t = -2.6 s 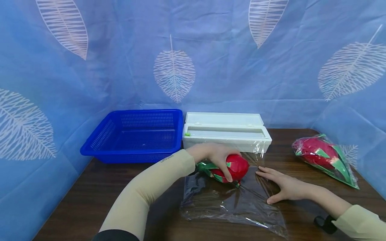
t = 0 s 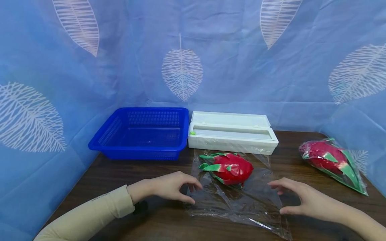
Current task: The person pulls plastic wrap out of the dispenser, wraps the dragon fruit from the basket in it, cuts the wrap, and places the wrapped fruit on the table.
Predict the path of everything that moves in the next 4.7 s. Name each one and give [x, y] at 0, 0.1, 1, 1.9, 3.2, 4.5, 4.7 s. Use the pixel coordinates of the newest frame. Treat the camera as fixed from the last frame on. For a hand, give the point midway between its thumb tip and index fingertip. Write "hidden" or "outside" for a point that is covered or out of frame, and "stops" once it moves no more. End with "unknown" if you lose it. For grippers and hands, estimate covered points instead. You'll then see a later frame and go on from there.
clear plastic wrap sheet: [236, 193] [236, 193] [234, 192] [235, 188] [237, 172] stops
left hand: [203, 196] [201, 201] [194, 212] [192, 209] [200, 157] [212, 162] [211, 158]
right hand: [279, 197] [279, 204] [285, 234] [291, 219] [286, 162] [259, 171] [259, 171]

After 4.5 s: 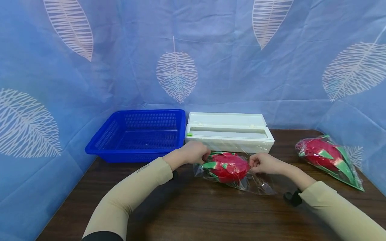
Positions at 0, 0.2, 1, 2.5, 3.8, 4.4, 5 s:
left hand: [209, 162] [208, 159] [226, 168] [227, 165] [228, 162] [227, 161] [207, 167]
right hand: [256, 170] [256, 170] [275, 192] [256, 165] [253, 156] [242, 161] [240, 162]

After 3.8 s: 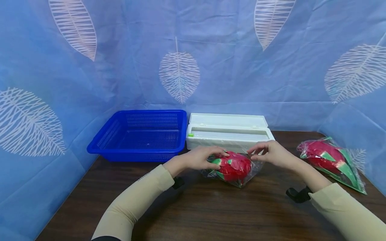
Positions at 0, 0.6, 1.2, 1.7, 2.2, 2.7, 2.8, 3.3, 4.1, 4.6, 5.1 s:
left hand: [229, 162] [229, 161] [209, 167] [211, 165] [221, 153] [222, 152] [222, 152] [221, 140] [229, 156] [229, 154] [231, 150]
right hand: [254, 157] [243, 162] [241, 163] [240, 163] [246, 162] [247, 160] [247, 159] [247, 158] [248, 152] [242, 156] [242, 152]

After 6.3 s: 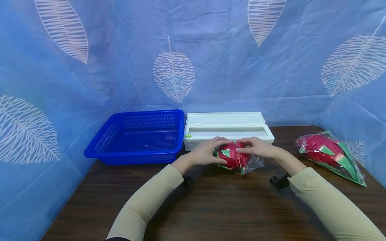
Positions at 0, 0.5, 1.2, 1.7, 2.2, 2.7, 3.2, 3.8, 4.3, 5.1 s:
right hand: [240, 147] [255, 148] [268, 166] [261, 152] [253, 147] [252, 146] [251, 149] [252, 151] [252, 151] [251, 146]

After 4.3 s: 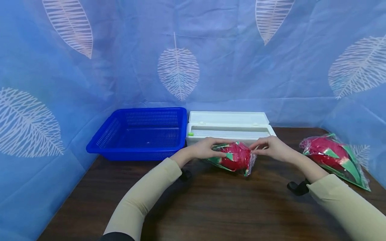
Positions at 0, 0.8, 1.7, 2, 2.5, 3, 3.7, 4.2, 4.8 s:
left hand: [235, 149] [220, 141] [204, 132] [204, 133] [203, 134] stops
right hand: [256, 152] [254, 146] [236, 128] [231, 126] [221, 123] [213, 121] [204, 128] [200, 134] [198, 137]

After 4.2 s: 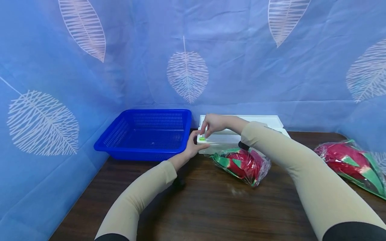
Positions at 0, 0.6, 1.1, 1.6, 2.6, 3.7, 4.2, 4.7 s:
small green cutter slider: [202, 139] [202, 139] [207, 138] [218, 139] [258, 140] [267, 140] [271, 140] [289, 142]
right hand: [208, 136] [206, 140] [212, 139] [222, 140] [262, 141] [272, 142] [276, 142] [293, 143]

